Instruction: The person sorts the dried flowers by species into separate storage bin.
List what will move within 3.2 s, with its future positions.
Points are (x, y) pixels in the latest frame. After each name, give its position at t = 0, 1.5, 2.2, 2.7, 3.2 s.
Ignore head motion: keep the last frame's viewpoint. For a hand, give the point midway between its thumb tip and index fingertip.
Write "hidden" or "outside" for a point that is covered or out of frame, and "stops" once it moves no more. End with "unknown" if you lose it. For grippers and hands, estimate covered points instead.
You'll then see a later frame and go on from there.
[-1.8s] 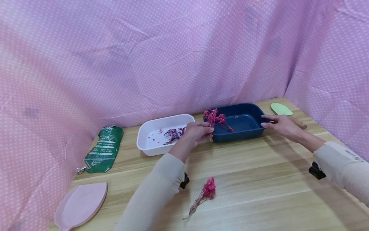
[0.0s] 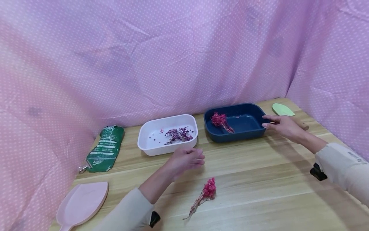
pink dried flower sprig: (206, 192) (207, 191) (198, 169) (198, 139) hidden
left hand: (201, 153) (197, 206) (197, 185) (202, 153) unknown

